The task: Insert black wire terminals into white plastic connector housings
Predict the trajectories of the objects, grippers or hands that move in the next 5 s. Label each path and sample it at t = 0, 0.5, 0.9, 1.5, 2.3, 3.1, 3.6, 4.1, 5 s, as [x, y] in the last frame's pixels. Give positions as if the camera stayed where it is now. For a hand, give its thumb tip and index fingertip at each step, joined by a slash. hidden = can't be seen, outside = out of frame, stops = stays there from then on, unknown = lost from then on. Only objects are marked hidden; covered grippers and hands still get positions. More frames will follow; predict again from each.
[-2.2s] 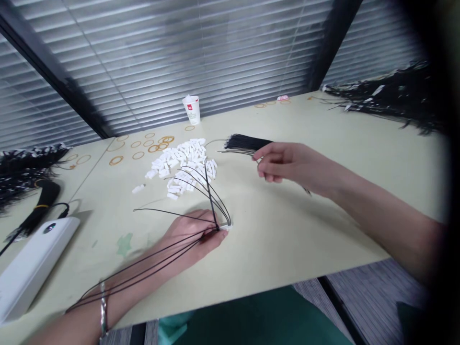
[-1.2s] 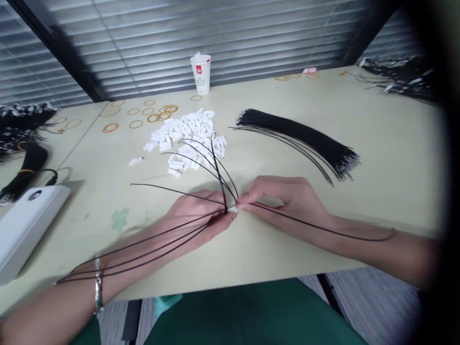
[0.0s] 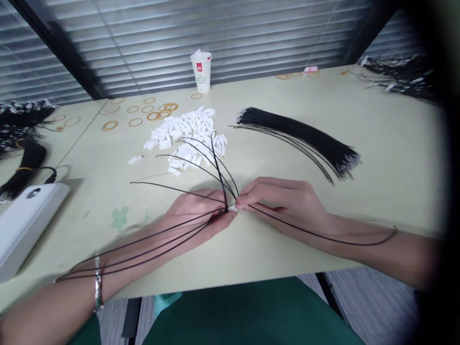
single black wire: [316, 236] [312, 214] [317, 235] [308, 210] [309, 196] [309, 200] [309, 202] [306, 204] [308, 223]
right hand: [248, 204]/[238, 211] [245, 199]/[242, 209] [246, 202]/[239, 209] [243, 200]/[241, 209] [244, 195]/[243, 202] [248, 196]/[243, 206] [249, 195]/[244, 205] [243, 197]/[240, 204] [241, 210]/[235, 210]

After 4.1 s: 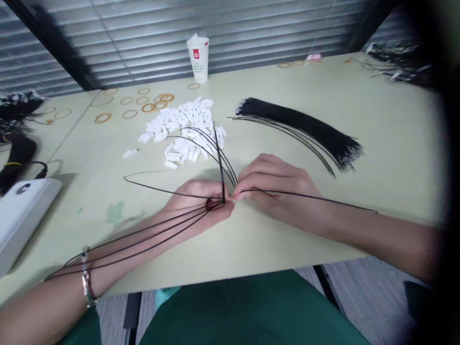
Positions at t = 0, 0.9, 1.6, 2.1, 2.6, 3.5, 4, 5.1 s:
single black wire: [308, 196] [309, 216] [279, 235] [279, 232] [277, 231] [279, 231] [278, 232] [278, 237]
pair of black wires: hidden hidden [282, 130] [267, 129] [243, 136] [278, 169] [291, 176] [333, 172]
right hand: [242, 191]/[239, 198] [240, 204]/[234, 204] [326, 169]/[330, 162] [318, 154]/[313, 158] [237, 187]/[240, 186] [246, 198]/[251, 196] [249, 202]/[249, 192] [274, 180]/[276, 182]

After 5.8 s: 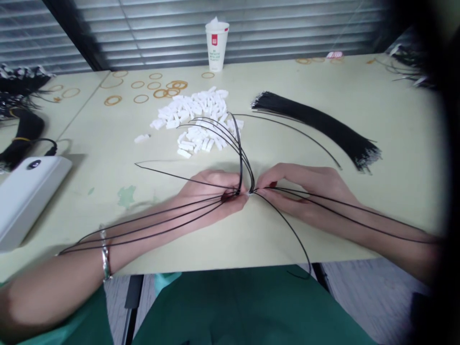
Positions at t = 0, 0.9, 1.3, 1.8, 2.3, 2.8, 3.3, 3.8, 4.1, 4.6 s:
white connector with black wire harness: [241, 192] [241, 192] [240, 191] [233, 190] [252, 163] [313, 146] hidden hidden hidden hidden
single black wire: [294, 232] [294, 232] [274, 235] [259, 226] hidden hidden hidden hidden hidden hidden
pair of black wires: [341, 210] [334, 215] [333, 209] [359, 221] hidden hidden hidden hidden hidden hidden
single black wire: [295, 127] [295, 127] [295, 127] [295, 127] [295, 127] [295, 127] [295, 127] [295, 127] [294, 126] [304, 103]
left hand: [245, 198]/[247, 198] [243, 198]/[249, 200] [243, 199]/[248, 201] [239, 187]/[242, 180] [235, 189]/[220, 191] [227, 177]/[224, 182] [221, 151]/[224, 150] [190, 163]/[207, 152] [181, 167]/[204, 155] [203, 167]/[220, 160]
right hand: [265, 191]/[261, 191] [261, 192]/[260, 184] [260, 191]/[254, 178] [225, 211]/[201, 169] [259, 117]/[253, 155] [388, 87]/[341, 126] unknown

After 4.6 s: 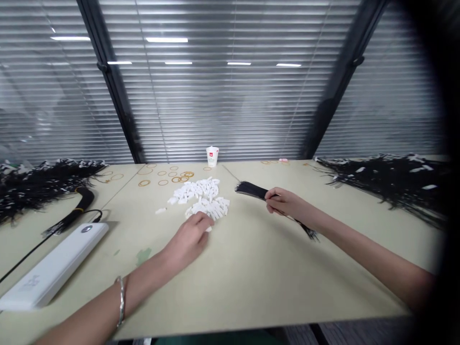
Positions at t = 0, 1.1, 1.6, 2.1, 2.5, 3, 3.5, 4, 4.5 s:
white plastic connector housing: [208, 229] [228, 267] [229, 268] [233, 268] [232, 268] [233, 267] [232, 268] [233, 267] [234, 272]
single black wire: [262, 196] [248, 219] [250, 231] [251, 241] [256, 248] [256, 243] stops
left hand: [205, 234]/[217, 229] [230, 270]/[237, 272] [227, 270]/[235, 270] [227, 271]/[236, 259] [227, 271]/[235, 258] stops
right hand: [268, 200]/[265, 200] [249, 234]/[247, 233] [244, 250]/[237, 244] [243, 257]/[233, 249] [238, 265]/[230, 261] [237, 261]/[233, 259] [235, 264]/[228, 260] [237, 264]/[229, 260] [239, 261]/[231, 263]

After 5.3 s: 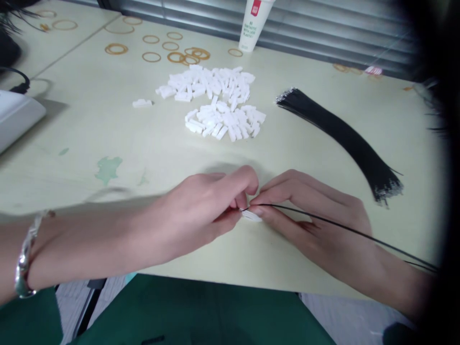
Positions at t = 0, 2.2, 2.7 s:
single black wire: [341, 226] [215, 274] [197, 255]
single black wire: hidden [345, 138] [295, 170]
right hand: [261, 213]/[258, 211] [369, 178]/[339, 184] [260, 215]/[262, 202]

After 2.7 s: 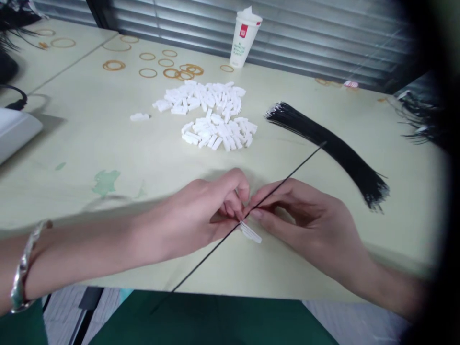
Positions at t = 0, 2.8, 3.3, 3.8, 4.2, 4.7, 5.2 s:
single black wire: [195, 267] [276, 297] [277, 298] [272, 300] [266, 296] [260, 294] [258, 294]
single black wire: [286, 179] [235, 150] [235, 151] [237, 151] [238, 151] [239, 151] [241, 151]
pair of black wires: hidden hidden hidden [306, 132] [260, 147] [269, 157] [263, 156]
left hand: [233, 220]/[245, 208] [233, 224]/[248, 221] [235, 222]/[254, 223] [234, 222]/[251, 223] [233, 224]/[243, 221] [234, 223]/[242, 216] [232, 226]/[242, 216]

